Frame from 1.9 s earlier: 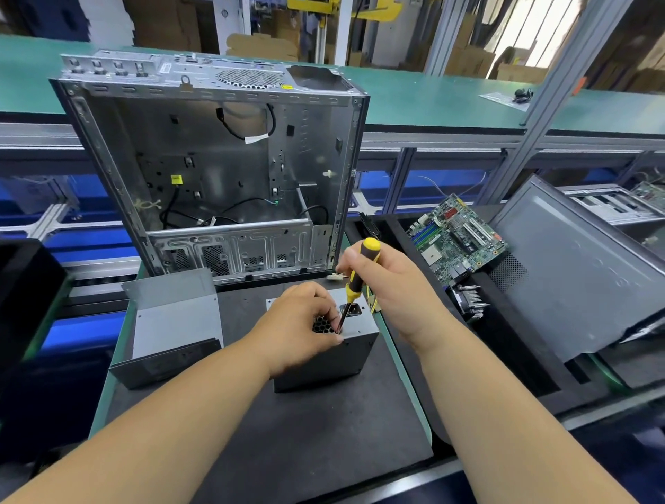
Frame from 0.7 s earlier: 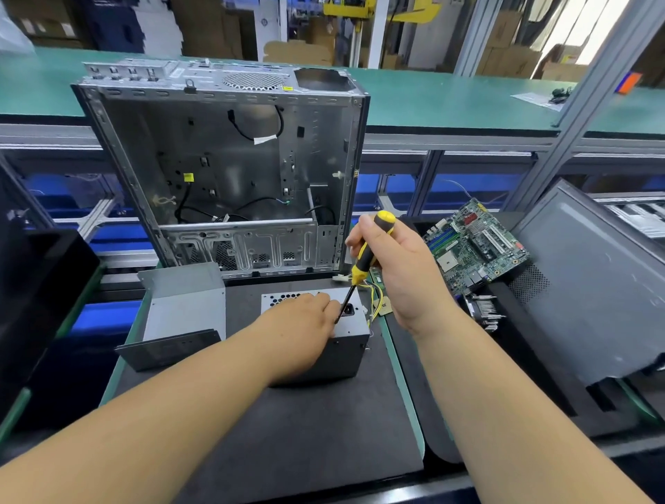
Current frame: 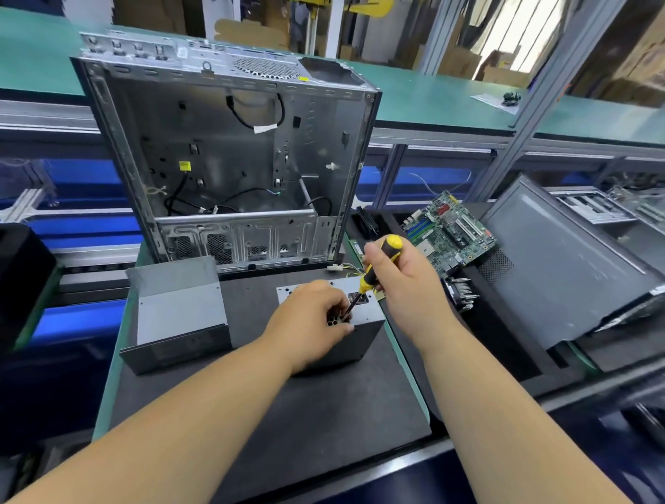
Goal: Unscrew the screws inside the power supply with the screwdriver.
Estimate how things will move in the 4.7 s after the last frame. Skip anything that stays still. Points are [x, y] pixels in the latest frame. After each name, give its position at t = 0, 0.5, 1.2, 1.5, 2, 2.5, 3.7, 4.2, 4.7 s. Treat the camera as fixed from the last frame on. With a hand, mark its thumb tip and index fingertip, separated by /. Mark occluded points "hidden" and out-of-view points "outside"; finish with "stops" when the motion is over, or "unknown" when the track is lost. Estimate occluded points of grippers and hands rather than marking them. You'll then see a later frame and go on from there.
yellow and black screwdriver: [370, 279] [377, 273] [369, 263] [374, 260] [374, 258] [367, 256] [433, 215] [496, 240] [451, 234]
grey metal power supply unit: [335, 327] [339, 326] [352, 325] [355, 325] [361, 323] [359, 322] [364, 318] stops
left hand: [354, 324]/[345, 317] [352, 323]/[348, 317] [354, 325]/[346, 320] [355, 320]/[350, 318] [353, 320]/[355, 315] [354, 319]/[349, 316] [376, 283]/[378, 287] [460, 311]/[461, 297] [418, 286]/[423, 270]
right hand: [369, 244]/[369, 262] [375, 241]/[375, 260] [357, 263]/[347, 235] [357, 261]/[357, 239] [372, 259]/[361, 238] [363, 253]/[350, 227] [437, 203]/[448, 175] [501, 229]/[506, 206] [455, 226]/[462, 203]

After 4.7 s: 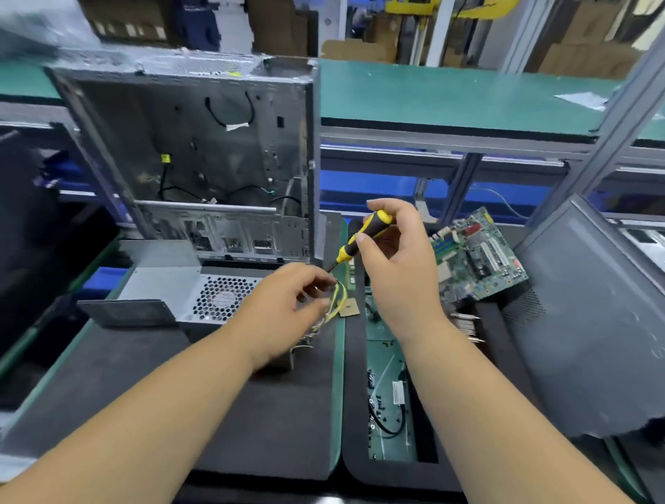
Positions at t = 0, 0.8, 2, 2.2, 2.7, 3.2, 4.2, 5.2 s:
yellow and black screwdriver: [352, 245] [189, 261] [162, 264] [169, 262] [168, 261] [163, 261] [160, 257] [166, 253]
grey metal power supply unit: [241, 320] [219, 321] [214, 321] [215, 321] [213, 323] [213, 325] [214, 323] [219, 323]
left hand: [324, 301]/[335, 284] [200, 326]/[188, 295] [200, 320]/[190, 302] [201, 321]/[194, 305] [201, 322]/[194, 305] [199, 323]/[198, 313] [199, 320]/[198, 313] [200, 318]/[191, 316]
right hand: [361, 236]/[367, 209] [193, 250]/[185, 220] [167, 235]/[171, 222] [181, 235]/[172, 219] [178, 214]/[163, 223] [168, 209]/[169, 230] [161, 206]/[164, 229] [157, 222]/[166, 221]

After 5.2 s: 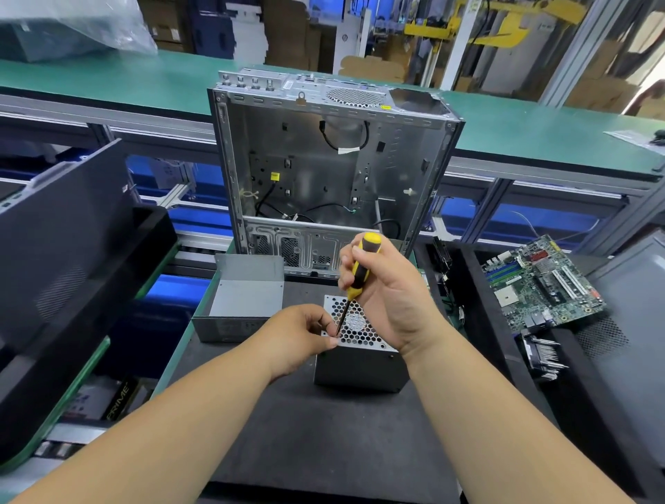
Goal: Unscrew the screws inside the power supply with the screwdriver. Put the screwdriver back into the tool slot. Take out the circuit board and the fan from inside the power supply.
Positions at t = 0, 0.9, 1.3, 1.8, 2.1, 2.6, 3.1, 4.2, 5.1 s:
yellow and black screwdriver: [356, 283] [419, 275] [456, 279] [562, 326] [578, 368] [548, 373] [543, 378] [532, 370] [532, 370]
grey metal power supply unit: [361, 347] [375, 344] [375, 344] [375, 344] [375, 344] [375, 344] [375, 344] [371, 340] [355, 325]
left hand: [339, 341]/[334, 340] [333, 338]/[334, 337] [364, 316]/[367, 316] [501, 361]/[508, 365] [524, 378]/[533, 373] [508, 351]/[526, 348] [503, 346]/[523, 343] [331, 307]/[326, 307] [317, 338]/[315, 325]
right hand: [351, 252]/[354, 251] [401, 251]/[402, 248] [439, 252]/[440, 249] [566, 329]/[574, 337] [579, 371]/[590, 380] [532, 385]/[549, 383] [527, 389]/[542, 380] [392, 310]/[395, 314] [379, 345]/[389, 334]

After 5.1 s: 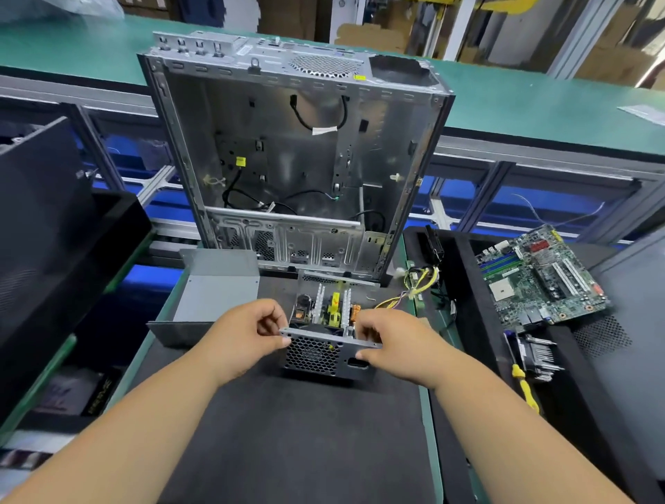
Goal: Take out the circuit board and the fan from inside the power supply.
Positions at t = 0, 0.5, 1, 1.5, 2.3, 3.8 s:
small black cooling fan: hidden hidden [309, 351] [310, 349] [309, 336] [316, 331]
left hand: [286, 345]/[283, 331] [283, 361]/[279, 354] [285, 334]/[286, 332] [289, 338]/[292, 339] [299, 339]/[295, 320] [315, 298]/[312, 297]
right hand: [355, 353]/[365, 341] [346, 374]/[361, 365] [333, 341]/[333, 343] [334, 347]/[334, 348] [337, 324]/[325, 325] [367, 362]/[372, 365]

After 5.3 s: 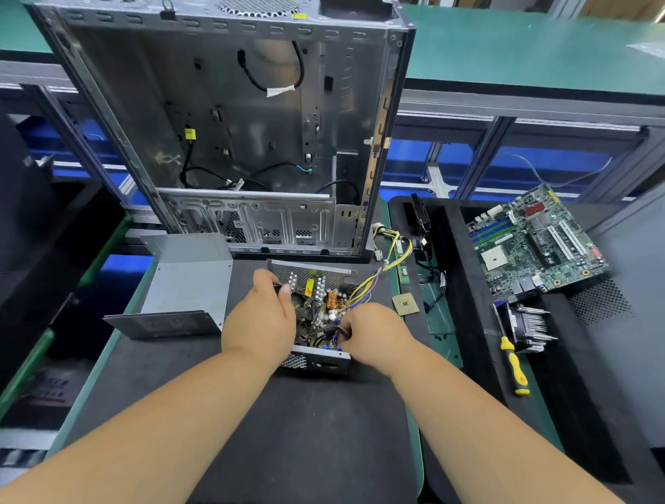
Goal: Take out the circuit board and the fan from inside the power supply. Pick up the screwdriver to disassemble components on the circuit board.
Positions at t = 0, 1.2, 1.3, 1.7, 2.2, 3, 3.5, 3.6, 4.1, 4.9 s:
yellow and black screwdriver: [511, 356] [511, 356] [511, 356] [511, 356] [511, 356] [511, 356] [511, 356] [511, 356] [514, 363] [470, 296]
small black cooling fan: [293, 316] [295, 319] [292, 317] [285, 294] [168, 259] [179, 288] stops
left hand: [281, 284]/[272, 287] [281, 282]/[271, 284] [282, 283]/[275, 284] [277, 265]/[272, 258] [158, 232]/[156, 244] [162, 262]/[159, 265] [253, 275]/[259, 268] [280, 280]/[287, 274] [375, 296]/[391, 292] [329, 290]/[339, 279]
right hand: [343, 336]/[345, 342] [346, 332]/[352, 335] [346, 322]/[353, 323] [337, 276]/[346, 281] [236, 245]/[239, 240] [235, 272]/[239, 260] [354, 266]/[350, 260] [392, 276]/[389, 272] [499, 326]/[509, 319] [469, 302]/[476, 299]

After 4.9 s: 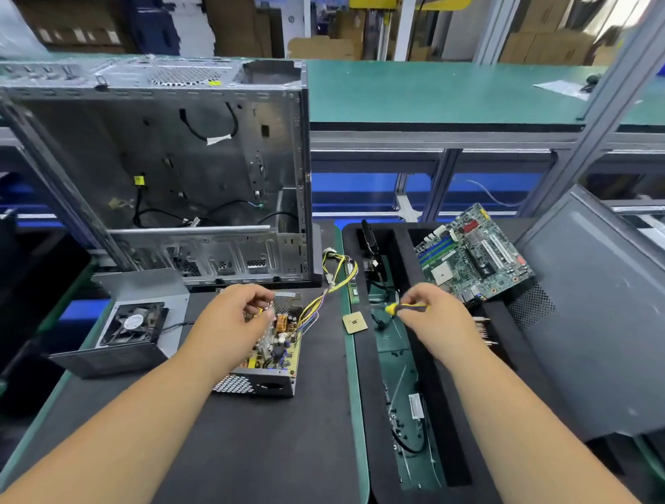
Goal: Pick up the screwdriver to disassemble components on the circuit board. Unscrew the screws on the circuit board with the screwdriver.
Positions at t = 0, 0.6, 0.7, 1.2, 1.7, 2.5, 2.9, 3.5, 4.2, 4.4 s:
yellow and black screwdriver: [403, 308] [309, 335] [309, 335] [305, 338] [305, 335] [298, 332] [292, 332] [294, 327] stops
left hand: [268, 311]/[276, 300] [265, 343]/[280, 334] [268, 341]/[286, 337] stops
right hand: [401, 313]/[406, 309] [296, 324]/[309, 325] [295, 323]/[309, 323] [290, 326]/[300, 325] [288, 329]/[296, 326] [276, 337]/[286, 333] [274, 332]/[282, 324] [274, 320]/[289, 312] [272, 315]/[284, 312] [277, 323]/[279, 318]

